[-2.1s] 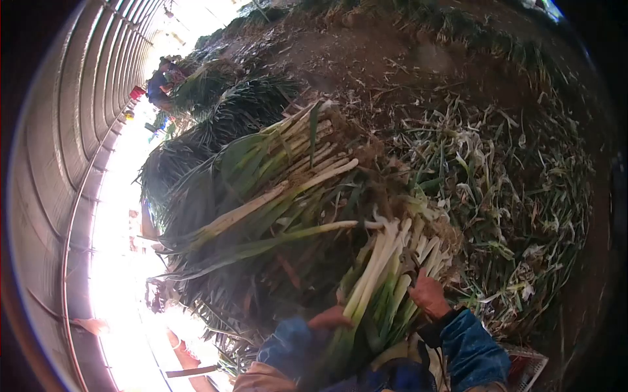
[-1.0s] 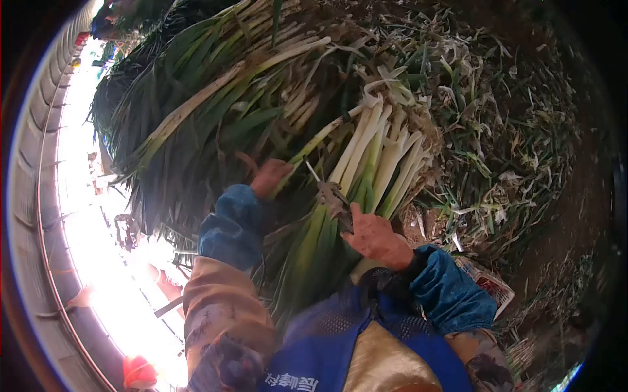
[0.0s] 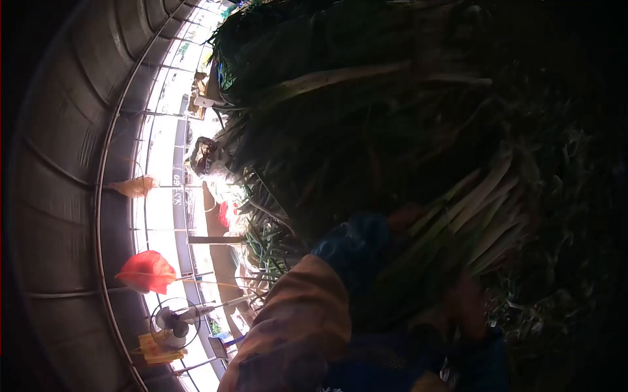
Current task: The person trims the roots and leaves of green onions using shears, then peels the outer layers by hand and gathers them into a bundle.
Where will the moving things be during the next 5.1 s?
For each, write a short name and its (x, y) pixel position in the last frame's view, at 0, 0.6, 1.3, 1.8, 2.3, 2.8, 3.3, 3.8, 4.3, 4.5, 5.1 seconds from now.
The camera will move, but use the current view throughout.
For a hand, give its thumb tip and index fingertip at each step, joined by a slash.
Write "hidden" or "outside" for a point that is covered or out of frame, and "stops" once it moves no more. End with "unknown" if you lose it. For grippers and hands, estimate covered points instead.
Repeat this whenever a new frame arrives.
metal shears: hidden hidden (459, 240) (468, 238) (488, 232) (494, 238) (499, 238) (522, 238) (495, 237) (510, 239) (476, 249)
thin green onion: (427, 218) (432, 209) (445, 199) hidden hidden hidden hidden hidden hidden hidden hidden
green onion with pale stalk: hidden hidden hidden (440, 179) (450, 208) (451, 218) (460, 208) (472, 226) (467, 227) hidden hidden
thick green onion with tan skin: (324, 78) (324, 78) (324, 78) (324, 78) (324, 78) (324, 78) (324, 78) (324, 78) (324, 78) (324, 78) (337, 81)
left hand: (429, 211)/(433, 218) (430, 208)/(433, 219) (435, 197)/(437, 185) (433, 186)/(431, 180) (443, 224)/(437, 217) (455, 246)/(450, 234) (454, 245)/(453, 234) (460, 246)/(461, 237) (458, 253)/(461, 240) (445, 199)/(444, 176) (355, 110)/(345, 77)
right hand: (450, 295)/(460, 267) (442, 300)/(458, 272) (455, 275)/(469, 264) (459, 276)/(472, 266) (476, 265)/(489, 257) (485, 272)/(496, 266) (490, 273)/(497, 266) (508, 260)/(521, 252) (492, 270)/(506, 261) (497, 268)/(512, 259) (462, 285)/(478, 270)

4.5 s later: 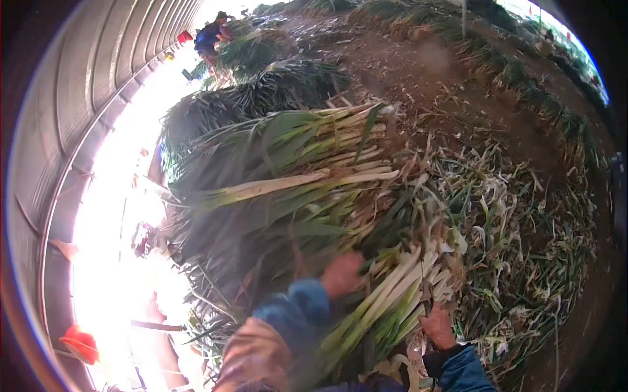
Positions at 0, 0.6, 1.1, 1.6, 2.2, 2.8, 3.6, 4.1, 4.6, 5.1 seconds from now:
metal shears: (427, 294) (396, 309) (355, 295) (358, 300) (377, 305) (388, 290) (404, 301) (401, 294) (405, 298) (435, 366)
thick green onion with tan skin: (257, 187) (270, 189) (283, 224) (306, 240) (337, 291) (348, 296) (368, 295) (369, 296) (372, 291) hidden
bundle of green onions: (388, 309) (388, 309) (388, 309) (388, 309) (388, 309) (388, 309) (388, 309) (388, 309) (388, 309) (394, 325)
left hand: (361, 279)/(358, 261) (284, 216)/(277, 187) (300, 254)/(304, 241) (301, 259)/(296, 248) (335, 306)/(336, 294) (333, 318)/(331, 310) (354, 311)/(353, 305) (354, 314)/(355, 307) (351, 315)/(350, 307) (361, 305)/(360, 293)
right hand: (421, 318)/(434, 308) (391, 339)/(402, 324) (357, 328)/(374, 304) (358, 331)/(373, 313) (378, 334)/(389, 320) (389, 312)/(397, 306) (398, 327)/(412, 320) (401, 317)/(409, 313) (398, 323)/(411, 318) (430, 374)/(432, 374)

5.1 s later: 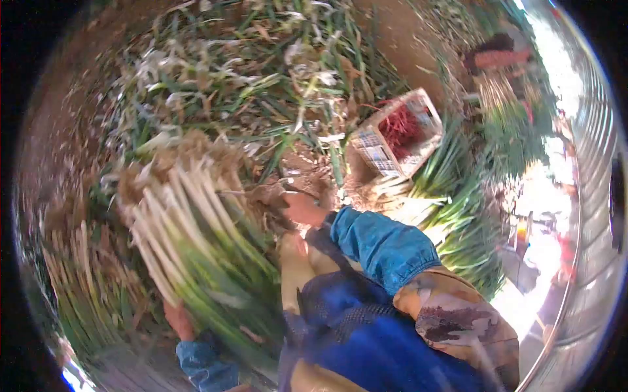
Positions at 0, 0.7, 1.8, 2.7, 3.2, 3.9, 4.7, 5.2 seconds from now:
metal shears: (275, 203) (393, 143) hidden hidden hidden hidden hidden hidden
bundle of green onions: (206, 260) (214, 247) (179, 255) (139, 235) (128, 235) (133, 251) (162, 270) (153, 271)
clump of onion skins: hidden hidden hidden hidden hidden hidden (142, 187) (125, 131)
left hand: (182, 298)/(173, 293) (171, 285)/(165, 287) (161, 263)/(157, 265) (166, 252)/(155, 264) (179, 248)/(157, 263) (193, 242)/(165, 256) (199, 256)/(177, 275) (198, 256)/(178, 275)
right hand: (284, 211)/(288, 205) (387, 152)/(389, 151) (216, 220)/(228, 219) (169, 207)/(162, 196) (146, 186)/(146, 188) (135, 211)/(129, 205) (158, 198)/(154, 196) (132, 129)/(130, 129)

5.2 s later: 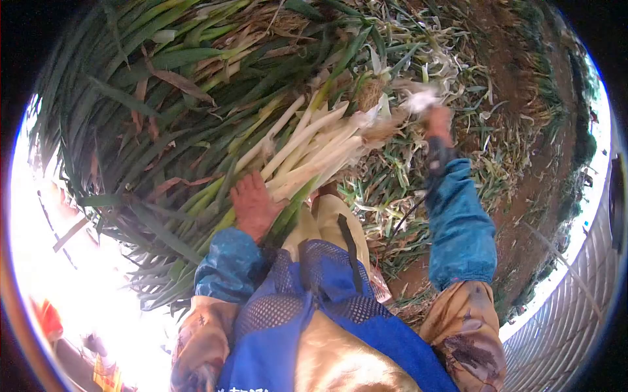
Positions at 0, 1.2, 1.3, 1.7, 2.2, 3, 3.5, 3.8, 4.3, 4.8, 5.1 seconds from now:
bundle of green onions: (278, 176) (281, 159) (283, 161) (292, 166) (300, 176) (304, 177) (296, 178) (292, 184) (266, 196) (280, 185) (280, 185)
peeled onion skins and leaves: hidden hidden hidden hidden hidden hidden (341, 89) (421, 50) hidden hidden hidden
strip of onion skin with leaf: hidden hidden hidden hidden hidden hidden hidden hidden (276, 137) (364, 73) (335, 76)
left hand: (283, 203)/(254, 171) (277, 169)/(249, 149) (273, 166)/(244, 148) (283, 173)/(258, 165) (297, 195)/(278, 191) (303, 202)/(288, 177) (299, 208)/(286, 183) (299, 209)/(286, 185) (250, 213)/(242, 198) (201, 182)/(197, 181) (234, 156)/(227, 145)
right hand: (420, 113)/(420, 108) (313, 116)/(318, 78) (321, 119)/(327, 88) (344, 114)/(348, 109) (462, 71)/(463, 73) (427, 80)/(429, 79) (340, 111)/(344, 107) (437, 50)/(434, 48) (269, 166)/(261, 158) (336, 114)/(344, 99) (340, 123)/(340, 115)

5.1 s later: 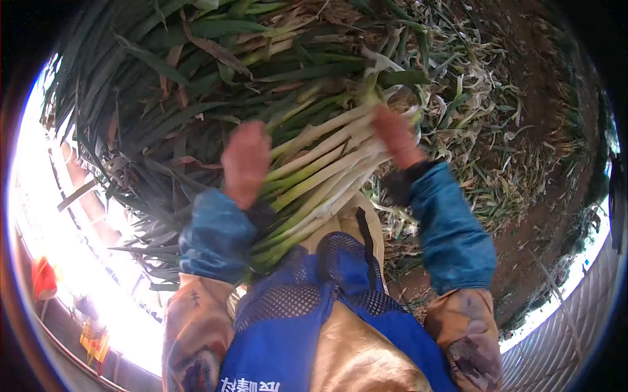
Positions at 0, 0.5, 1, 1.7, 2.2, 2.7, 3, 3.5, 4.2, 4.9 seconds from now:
bundle of green onions: (314, 174) (308, 183) (309, 178) (309, 177) (313, 172) (321, 173) (327, 177) (330, 182) (327, 187) (347, 175)
long green outer leaf: hidden hidden hidden hidden hidden (324, 120) (495, 51) hidden hidden hidden
green outer leaf with white sheath: hidden hidden hidden hidden hidden hidden (436, 82) (371, 87) hidden hidden
left hand: (267, 139)/(261, 127) (303, 202)/(291, 192) (302, 206)/(293, 195) (294, 199)/(288, 197) (290, 177)/(288, 168) (306, 174)/(291, 164) (309, 183)/(296, 171) (313, 191)/(301, 178) (315, 198)/(303, 188) (336, 188)/(334, 160)
right hand: (376, 122)/(377, 113) (299, 162)/(285, 144) (344, 105)/(339, 103) (286, 173)/(287, 166) (420, 51)/(424, 24) (341, 128)/(342, 125) (499, 61)/(508, 57) (427, 90)/(425, 87) (416, 82)/(411, 79) (402, 144)/(405, 138)

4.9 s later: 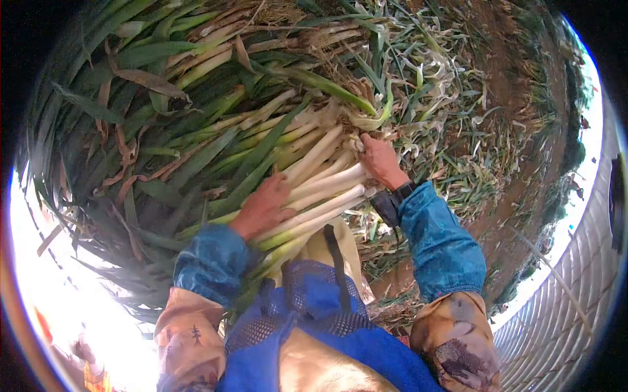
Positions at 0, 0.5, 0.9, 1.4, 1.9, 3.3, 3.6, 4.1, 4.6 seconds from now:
bundle of green onions: (304, 196) (314, 196) (320, 208) (302, 219) (311, 221) (320, 219) (322, 226) stops
curled green outer leaf: (361, 106) (361, 106) (414, 111) hidden hidden hidden hidden hidden hidden
green outer leaf with white sheath: hidden hidden hidden (289, 172) (308, 123) (375, 90) (375, 90) (375, 90) (375, 131)
left hand: (294, 213)/(289, 181) (313, 207)/(297, 185) (317, 222)/(303, 203) (317, 227)/(303, 213) (316, 230)/(302, 214) (312, 216)/(298, 206) (311, 222)/(299, 208) (313, 223)/(297, 212) (312, 226)/(297, 215)
right hand: (362, 151)/(365, 144) (370, 164)/(374, 156) (469, 111)/(469, 111) (310, 179)/(298, 165) (345, 112)/(340, 106) (373, 170)/(388, 147) (399, 152)/(401, 149) (360, 159)/(339, 140) (402, 127)/(399, 121)

